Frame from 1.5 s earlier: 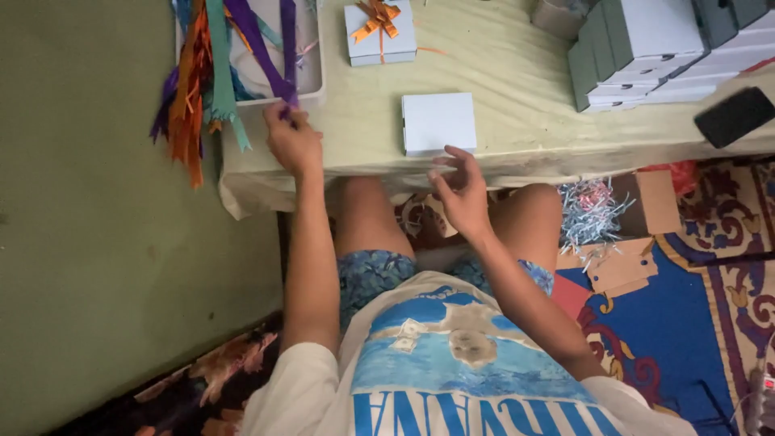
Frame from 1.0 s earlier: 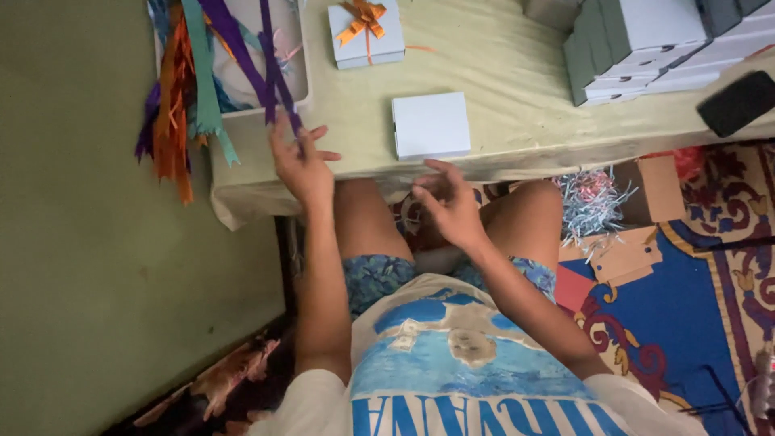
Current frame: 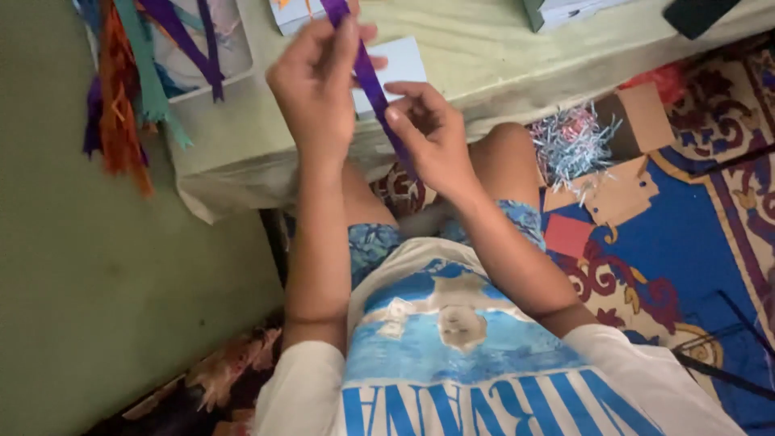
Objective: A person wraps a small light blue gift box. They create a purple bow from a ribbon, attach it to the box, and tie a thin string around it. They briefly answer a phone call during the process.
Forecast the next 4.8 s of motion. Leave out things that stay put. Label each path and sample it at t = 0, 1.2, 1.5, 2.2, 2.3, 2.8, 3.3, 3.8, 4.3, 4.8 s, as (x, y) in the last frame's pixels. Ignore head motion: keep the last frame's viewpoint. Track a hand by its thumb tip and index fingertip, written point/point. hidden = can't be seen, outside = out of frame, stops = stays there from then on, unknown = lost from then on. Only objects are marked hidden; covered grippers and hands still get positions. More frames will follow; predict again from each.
purple pull-bow ribbon: (363, 67) (372, 59) (393, 68) (389, 81) (402, 106) (414, 120) (396, 144) (406, 122) (399, 123) (402, 131)
left hand: (345, 27)/(361, 21) (365, 59)/(359, 42) (411, 97)/(404, 72) (408, 115)/(396, 90) (420, 124)/(422, 105) (408, 120)/(411, 107) (417, 130)/(422, 119) (414, 127)/(412, 130) (390, 121)/(393, 120) (400, 123)/(399, 117)
right hand: (391, 111)/(388, 90) (414, 112)/(406, 117) (417, 112)/(409, 116) (417, 117)/(414, 107) (416, 116)/(412, 106) (437, 116)/(426, 89) (426, 128)/(427, 103) (419, 122)/(427, 116) (430, 139)/(421, 135) (409, 137)/(416, 121)

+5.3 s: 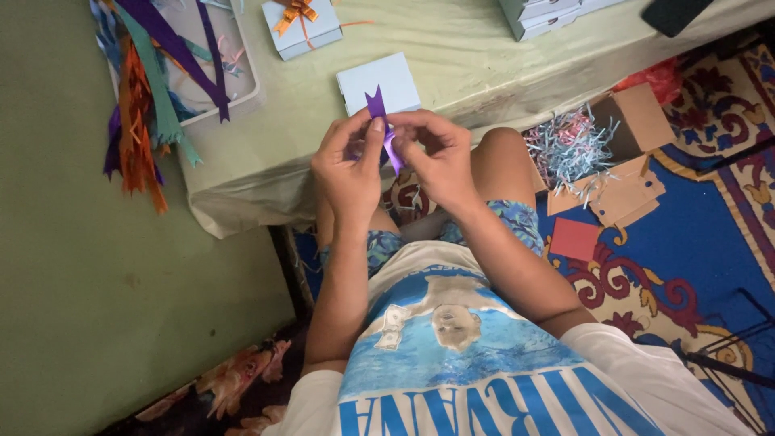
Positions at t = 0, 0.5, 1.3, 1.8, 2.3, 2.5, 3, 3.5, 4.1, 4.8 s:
purple pull-bow ribbon: (383, 131) (386, 128) (389, 128) (394, 114) (375, 125) (377, 124) (369, 127) (366, 124) (371, 116) (360, 108)
left hand: (377, 120)/(371, 110) (386, 122)/(371, 107) (387, 123)/(376, 109) (356, 113)/(389, 140) (380, 113)/(397, 114) (390, 119)/(406, 127) (368, 114)/(391, 116) (362, 111)/(387, 113) (373, 113)/(397, 112) (355, 118)/(381, 105)
right hand: (391, 138)/(388, 117) (391, 133)/(396, 119) (391, 130)/(395, 123) (403, 121)/(405, 118) (397, 148)/(394, 146) (404, 139)/(399, 139) (398, 152)/(396, 148) (411, 175)/(409, 174) (427, 193)/(425, 193) (423, 205)/(421, 205)

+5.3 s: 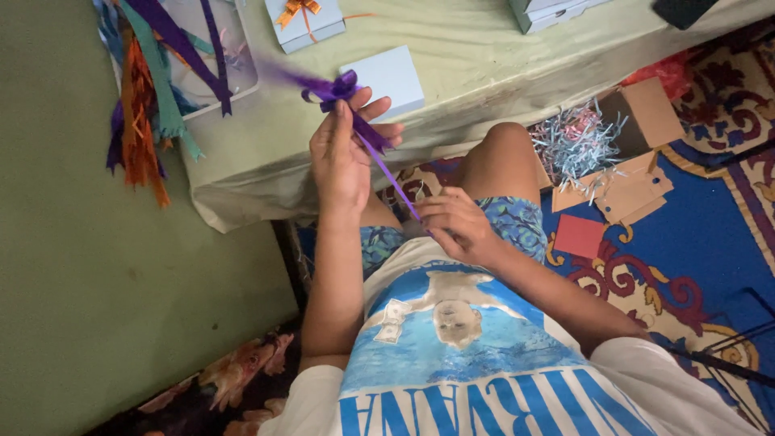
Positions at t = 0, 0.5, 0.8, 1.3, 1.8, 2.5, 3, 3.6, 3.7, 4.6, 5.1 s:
purple pull-bow ribbon: (340, 94) (327, 92) (335, 88) (344, 89) (369, 93) (457, 211) (424, 171) (411, 145) (404, 152) (391, 140) (384, 144)
left hand: (341, 108)/(368, 93) (335, 108)/(363, 92) (337, 105)/(366, 89) (348, 104)/(376, 89) (372, 104)/(398, 98) (469, 204)/(478, 172) (431, 185)/(452, 163) (428, 156)/(436, 154) (425, 154)/(431, 148) (410, 136)/(419, 174) (397, 152)/(401, 162)
right hand: (427, 227)/(421, 228) (437, 239)/(431, 238) (439, 238)/(434, 237) (456, 247)/(450, 244) (470, 252)/(463, 247) (455, 204)/(444, 199) (437, 203)/(431, 182) (406, 200)/(409, 203) (409, 195)/(412, 203) (427, 199)/(427, 201) (433, 203)/(433, 204)

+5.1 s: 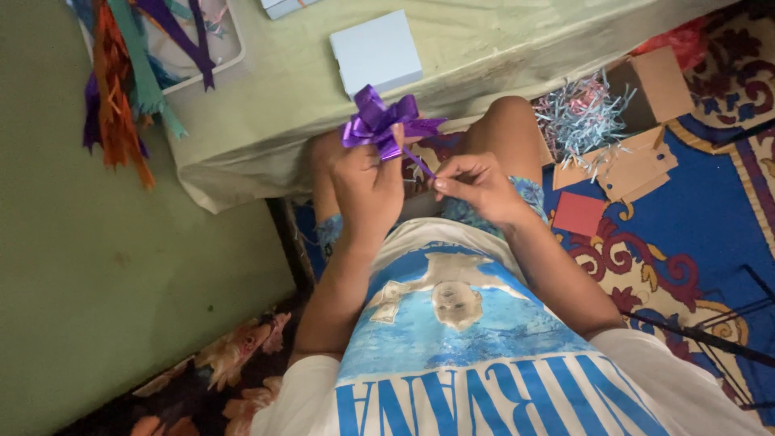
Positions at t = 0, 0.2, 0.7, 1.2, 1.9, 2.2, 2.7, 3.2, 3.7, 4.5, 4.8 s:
purple pull-bow ribbon: (381, 122) (399, 133) (442, 180) (446, 180) (421, 143) (408, 159) (387, 127) (355, 98) (375, 108) (390, 101) (388, 98)
left hand: (394, 133)/(399, 143) (406, 149)/(408, 156) (468, 169)/(462, 166) (468, 171)/(469, 155) (426, 155)/(418, 152) (414, 159)/(417, 158) (392, 140)/(384, 125) (364, 115)/(353, 106) (365, 115)/(362, 124) (378, 104)/(374, 94) (376, 101)/(374, 91)
right hand: (433, 185)/(433, 186) (432, 190)/(431, 192) (436, 181)/(444, 189) (443, 192)/(457, 194) (436, 174)/(438, 130) (423, 156)/(422, 124) (399, 123)/(394, 108) (403, 81)/(386, 75) (393, 92)/(386, 76) (406, 49)/(405, 17) (400, 82)/(396, 33)

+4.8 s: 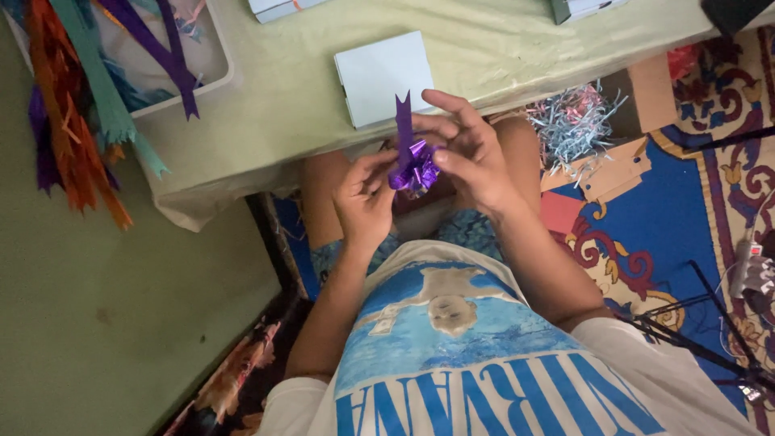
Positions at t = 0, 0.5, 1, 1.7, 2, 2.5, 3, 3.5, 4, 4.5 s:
purple pull-bow ribbon: (413, 166) (414, 169) (405, 159) (421, 160) (432, 143) (420, 136) (451, 124) (437, 123) (408, 146) (402, 145)
left hand: (399, 164)/(396, 153) (401, 175)/(402, 154) (409, 177)/(364, 129) (414, 181)/(392, 121) (421, 168)/(416, 176) (405, 164)/(415, 191) (385, 179)/(384, 215) (406, 193)/(403, 222) (363, 163)/(350, 126) (401, 159)/(391, 134)
right hand: (431, 158)/(426, 93) (428, 159)/(431, 114) (427, 166)/(431, 112) (443, 139)/(436, 102) (443, 122)/(433, 114) (441, 141)/(438, 119) (470, 119)/(464, 108) (452, 121)/(455, 108) (418, 149)/(407, 134) (406, 153)/(416, 93)

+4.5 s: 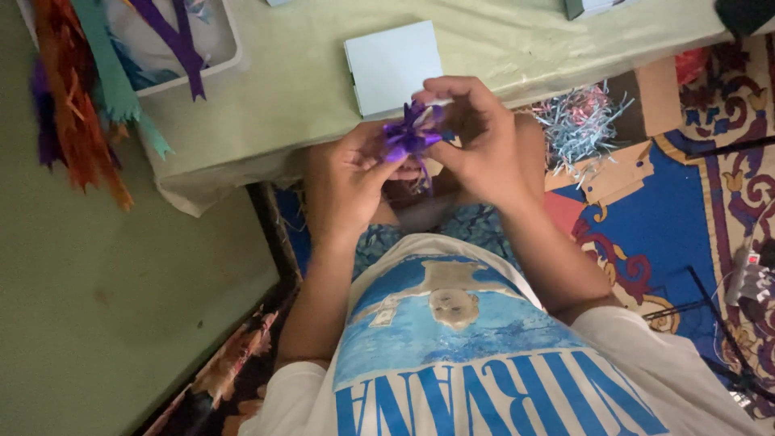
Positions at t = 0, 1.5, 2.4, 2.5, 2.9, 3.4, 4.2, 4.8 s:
purple pull-bow ribbon: (412, 133) (372, 133) (373, 125) (373, 125) (372, 124) (377, 119) (405, 158) (416, 158)
left hand: (410, 147)/(401, 121) (406, 147)/(369, 104) (397, 145)/(327, 86) (401, 143)/(329, 87) (396, 147)/(316, 96) (389, 135)/(304, 82) (404, 141)/(392, 115) (422, 162)/(416, 140)
right hand: (414, 141)/(427, 80) (416, 164)/(416, 148) (416, 166)/(426, 133) (410, 172)/(424, 139) (397, 196)/(407, 133) (434, 147)/(431, 147) (422, 141)/(413, 148) (430, 145)/(421, 165)

